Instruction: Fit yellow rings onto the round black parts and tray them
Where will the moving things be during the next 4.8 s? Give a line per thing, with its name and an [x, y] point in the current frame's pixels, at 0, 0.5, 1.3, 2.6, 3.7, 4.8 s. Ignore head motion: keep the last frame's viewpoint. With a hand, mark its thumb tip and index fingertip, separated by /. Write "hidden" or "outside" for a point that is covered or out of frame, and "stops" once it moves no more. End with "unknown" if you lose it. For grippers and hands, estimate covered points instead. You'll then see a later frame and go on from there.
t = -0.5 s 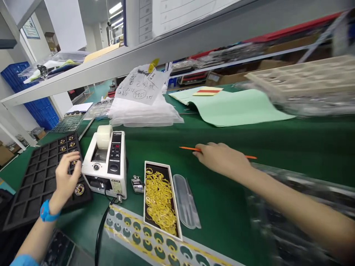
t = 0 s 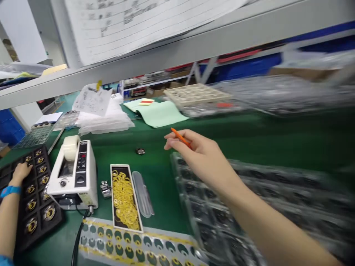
orange plastic stick: [182, 138] [274, 144] [192, 174] [198, 196] [160, 190] [137, 175]
round black part: hidden hidden [128, 166] [130, 169] [132, 176] [105, 154]
yellow ring: hidden hidden [128, 166] [130, 169] [132, 176] hidden
right hand: [162, 140]/[164, 145] [237, 132]/[228, 166] [168, 175]/[155, 180] [162, 179]/[149, 179] [150, 180]/[143, 182] [136, 183]/[143, 188]

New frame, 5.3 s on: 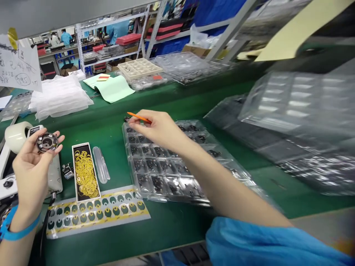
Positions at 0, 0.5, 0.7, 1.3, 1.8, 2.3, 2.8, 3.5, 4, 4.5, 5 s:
orange plastic stick: [139, 117] [148, 133] [151, 137] [107, 152] [123, 164] [114, 140] [110, 145] [107, 151] [105, 156] [101, 143] [101, 179]
round black part: [47, 143] [56, 145] [64, 147] [89, 157] [88, 158] [93, 155] [94, 156] [93, 159] [89, 158] [90, 156] [91, 171]
left hand: [57, 147]/[48, 130] [65, 147]/[58, 133] [73, 148]/[67, 136] [98, 163]/[96, 168] [90, 158]/[95, 158] [95, 162]/[96, 143] [97, 162]/[98, 143] [97, 163]/[99, 149] [93, 158]/[92, 150] [93, 157]/[92, 151] [84, 177]/[95, 153]

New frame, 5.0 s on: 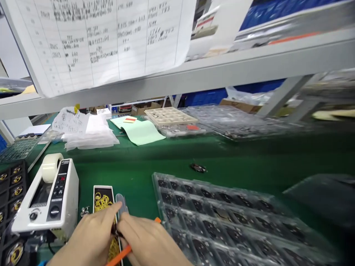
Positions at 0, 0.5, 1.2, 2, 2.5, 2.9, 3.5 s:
orange plastic stick: [129, 248] [164, 265] [144, 244] [143, 250] [145, 246] [152, 253] [147, 231]
round black part: [115, 228] [110, 209] [119, 219] [120, 223] [116, 218] [114, 226] [114, 218]
left hand: [105, 233]/[122, 204] [117, 207]/[110, 209] [127, 222]/[124, 210] [123, 225]/[125, 215] [120, 215]/[114, 214] [119, 224]/[115, 224] [121, 220]/[116, 223]
right hand: [130, 232]/[118, 237] [141, 220]/[135, 223] [131, 220]/[124, 222] [129, 225]/[124, 223] [128, 220]/[126, 215] [125, 222]/[124, 230] [123, 218]/[133, 235]

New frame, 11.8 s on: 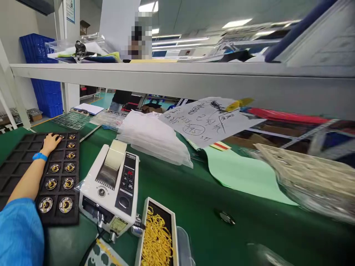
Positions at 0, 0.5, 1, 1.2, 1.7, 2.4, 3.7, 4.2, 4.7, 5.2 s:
round black part: [61, 137] [56, 134] outside outside outside outside outside [244, 261] [233, 259] [211, 205]
yellow ring: hidden hidden outside outside outside outside outside outside [237, 259] [253, 254]
left hand: [60, 139]/[58, 136] [62, 131]/[60, 128] outside/[231, 235] outside/[335, 262] outside/[342, 262] outside/[299, 244] outside outside outside/[262, 250] [236, 233]/[230, 202]

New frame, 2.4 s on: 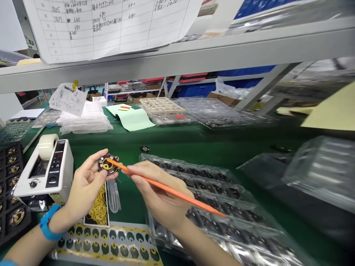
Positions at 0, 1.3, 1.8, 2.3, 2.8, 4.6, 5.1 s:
orange plastic stick: [165, 188] [185, 159] [128, 184] [123, 171] [133, 160] [174, 179] [123, 160]
round black part: [108, 164] [108, 174] [105, 171] [110, 174] [92, 153] hidden hidden
yellow ring: [108, 165] [107, 173] [108, 173] [110, 173] [114, 166] hidden hidden
left hand: [110, 168]/[108, 151] [118, 174]/[115, 169] [113, 171]/[112, 167] [115, 182]/[116, 162] [102, 160]/[97, 147] unknown
right hand: [131, 175]/[125, 172] [165, 150]/[144, 161] [124, 174]/[117, 179] [120, 171]/[115, 173] [115, 170]/[120, 176] [179, 178]/[176, 176] [114, 156]/[114, 150]

